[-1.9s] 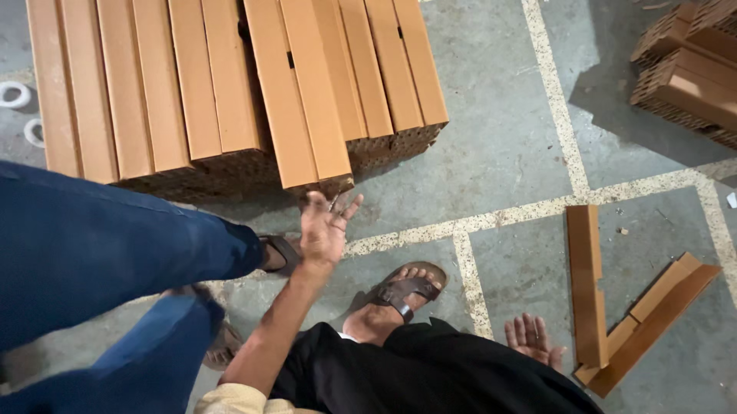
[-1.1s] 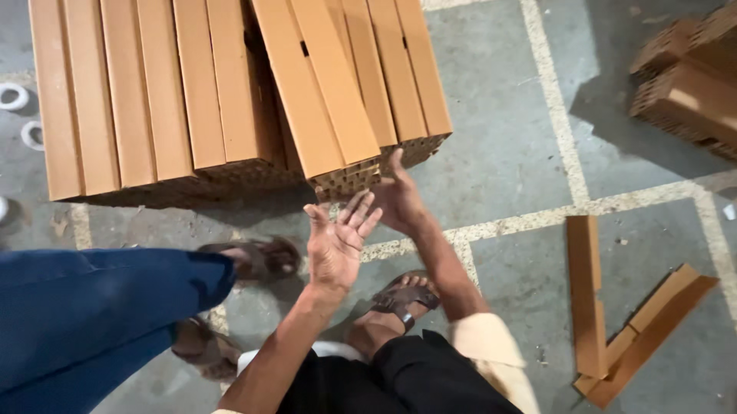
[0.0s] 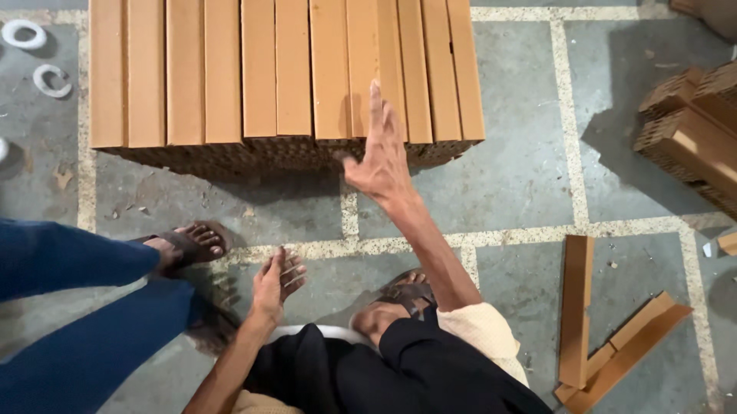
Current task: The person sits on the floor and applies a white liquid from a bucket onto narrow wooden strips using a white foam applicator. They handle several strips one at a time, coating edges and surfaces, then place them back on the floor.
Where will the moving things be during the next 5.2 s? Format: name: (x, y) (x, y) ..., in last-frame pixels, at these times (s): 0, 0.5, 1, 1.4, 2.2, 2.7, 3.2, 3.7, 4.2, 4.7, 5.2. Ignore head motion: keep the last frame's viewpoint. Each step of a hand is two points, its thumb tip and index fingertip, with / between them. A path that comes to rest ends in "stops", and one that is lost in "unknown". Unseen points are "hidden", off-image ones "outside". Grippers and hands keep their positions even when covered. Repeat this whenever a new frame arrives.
notched brown angle strip: (575, 310) (575, 310) (575, 310) (663, 317) (595, 337) (602, 344) (592, 345) (598, 344) (622, 347) stops
notched brown angle strip: (631, 356) (631, 356) (631, 356) (631, 356) (631, 356) (631, 356) outside outside outside (735, 351) (697, 331)
left hand: (277, 255)/(288, 256) (315, 235)/(318, 233) (534, 238)/(540, 217) (661, 220)/(653, 199) (551, 299)/(564, 285) (566, 306)/(582, 298) (611, 341)/(630, 325) (592, 348)/(606, 340) (650, 379)/(679, 355) (609, 373)/(621, 367) (603, 349)/(608, 342)
right hand: (335, 158)/(379, 85) (492, 144)/(510, 93) (622, 384)/(642, 373) (597, 388)/(634, 385) (567, 391)/(591, 388) (588, 392)/(626, 399) outside outside outside (574, 369)/(593, 371) (543, 371)/(562, 366)

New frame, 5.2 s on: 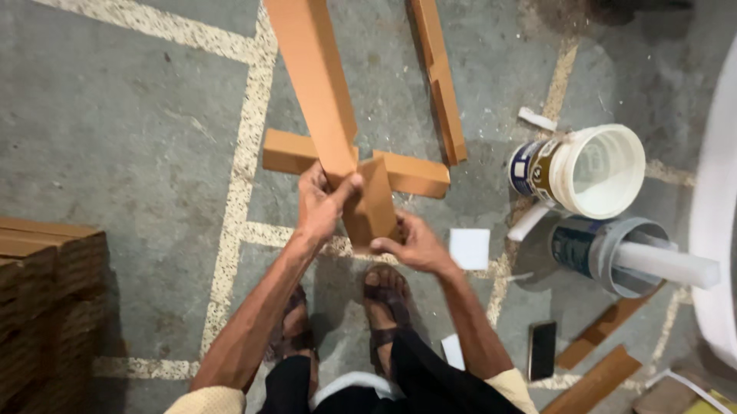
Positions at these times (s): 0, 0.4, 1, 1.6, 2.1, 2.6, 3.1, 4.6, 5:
notched brown angle strip: (357, 164) (357, 164) (357, 164) (357, 164) (357, 164) (359, 160) (349, 148) (387, 143) (387, 143)
notched brown angle strip: (343, 144) (379, 192) (344, 206) (378, 193) (401, 171) (251, 96) (285, 92) (308, 130) (341, 91)
white foam applicator strip: (527, 222) (527, 222) (527, 222) (527, 222) (527, 222) (527, 222) (527, 222) (536, 217) (604, 232)
left hand: (360, 178)/(355, 163) (379, 227)/(374, 183) (334, 185)/(329, 167) (366, 221)/(376, 205) (389, 248)/(397, 237) (272, 144)/(280, 144) (294, 132)/(303, 142) (323, 195)/(334, 175) (348, 197)/(363, 179)
right hand: (371, 240)/(372, 204) (379, 194)/(372, 155) (381, 174)/(386, 154) (416, 152)/(403, 123) (411, 152)/(412, 143) (421, 171)/(449, 154) (370, 116)/(390, 88) (542, 232)/(538, 218) (583, 250)/(595, 235)

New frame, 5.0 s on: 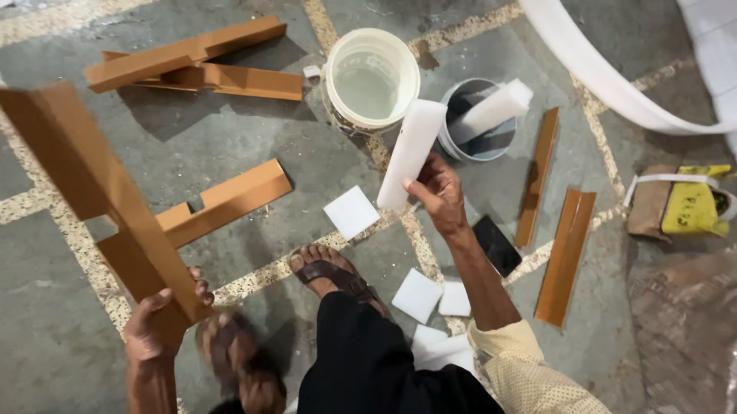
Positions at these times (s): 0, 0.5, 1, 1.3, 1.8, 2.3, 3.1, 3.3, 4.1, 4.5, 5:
notched brown angle strip: (109, 213) (237, 156) (252, 159) (258, 162) (271, 141) (289, 139) (279, 147) (280, 144) (275, 158) (262, 155) (248, 167)
white foam applicator strip: (411, 154) (398, 80) (366, 63) (374, 67) (424, 51) (397, 36) (405, 2) (369, 7) (323, 54) (312, 87) (295, 138)
left hand: (161, 297)/(179, 266) (236, 239)/(255, 226) (236, 237)/(262, 225) (237, 239)/(265, 231) (227, 210)/(271, 207) (235, 205)/(280, 184) (240, 226)/(268, 190) (240, 229)/(265, 188) (241, 245)/(266, 209) (232, 237)/(266, 198) (225, 235)/(258, 202)
right hand: (404, 182)/(408, 161) (398, 97)/(403, 64) (361, 70)/(372, 39) (360, 80)/(367, 66) (421, 53)/(420, 61) (377, 52)/(375, 59) (357, 10)/(371, 6) (331, 20)/outside (290, 90)/(298, 79) (283, 124)/(290, 114) (272, 176)/(272, 163)

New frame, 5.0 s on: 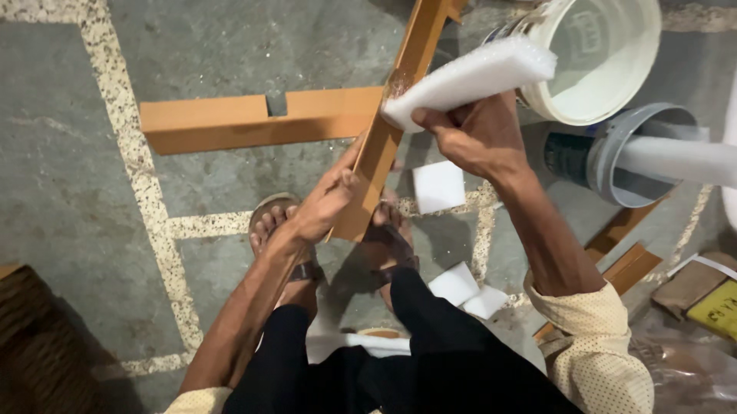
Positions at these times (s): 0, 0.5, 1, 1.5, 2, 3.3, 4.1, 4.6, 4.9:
notched brown angle strip: (397, 92) (368, 92) (357, 93) (348, 82) (349, 75) (350, 132) (366, 156) (350, 167) (352, 163)
white foam applicator strip: (469, 82) (414, 122) (396, 176) (493, 99) (422, 24) (589, 72) (593, 82) (538, 52) (470, 45)
left hand: (344, 176)/(372, 132) (333, 138)/(368, 119) (331, 136)/(360, 125) (319, 123)/(350, 123) (321, 124)/(350, 126) (309, 174)/(321, 132) (305, 200)/(324, 163) (306, 193)/(320, 155) (313, 192)/(323, 156)
right hand: (416, 117)/(423, 98) (374, 159)/(377, 141) (364, 214)/(356, 195) (435, 127)/(444, 110) (387, 51)/(392, 45) (514, 90)/(522, 87) (513, 100)/(529, 83) (491, 53)/(501, 53) (445, 58)/(451, 44)

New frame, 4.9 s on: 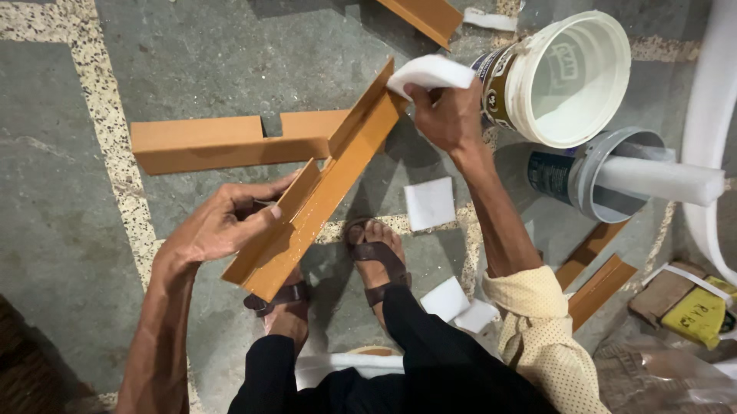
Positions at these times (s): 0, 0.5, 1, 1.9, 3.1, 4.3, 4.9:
notched brown angle strip: (322, 184) (323, 183) (321, 174) (306, 115) (359, 112) (404, 131) (408, 97)
white foam applicator strip: (432, 74) (477, 63) (458, 98) (562, 71) (527, 166) (491, 216) (492, 141)
left hand: (284, 214)/(294, 177) (277, 214)/(292, 180) (279, 205)/(289, 167) (210, 115)/(217, 98) (299, 110)/(323, 71) (375, 141)/(388, 88) (388, 108)/(404, 144)
right hand: (410, 84)/(415, 72) (447, 62)/(454, 52) (423, 118)/(435, 105) (528, 86)/(545, 66) (484, 160)/(489, 146) (453, 175)/(468, 154) (446, 140)/(459, 130)

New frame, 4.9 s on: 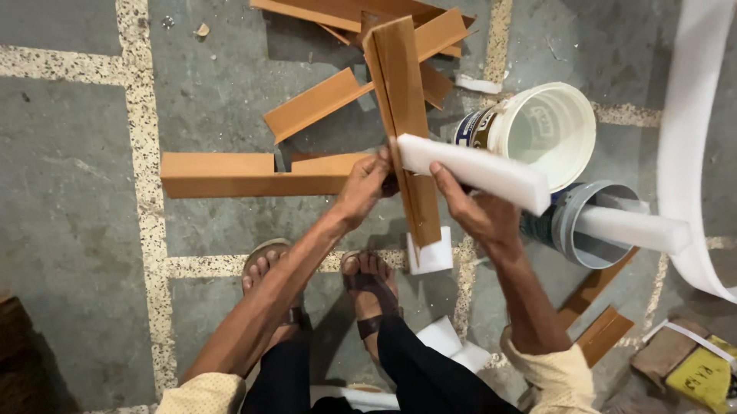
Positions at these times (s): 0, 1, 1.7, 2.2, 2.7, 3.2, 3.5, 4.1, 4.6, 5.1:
notched brown angle strip: (404, 138) (379, 209) (378, 206) (381, 208) (378, 207) (379, 195) stops
white foam applicator strip: (473, 170) (477, 95) (524, 98) (505, 105) (496, 114) (455, 189) (551, 101) (539, 106) (531, 81) (484, 149)
left hand: (387, 146)/(402, 178) (369, 192)/(391, 203) (368, 204)/(376, 183) (374, 208)/(377, 182) (373, 207)/(376, 181) (368, 200)/(372, 174) (368, 199)/(370, 171) (370, 201)/(373, 172) (375, 204)/(378, 174) (370, 206)/(371, 173)
right hand: (434, 169)/(445, 162) (450, 105)/(460, 105) (485, 97)/(501, 96) (473, 103)/(484, 91) (458, 121)/(460, 114) (427, 185)/(423, 178) (497, 101)/(511, 89) (499, 92)/(502, 87) (494, 75)/(502, 69) (451, 152)/(444, 142)

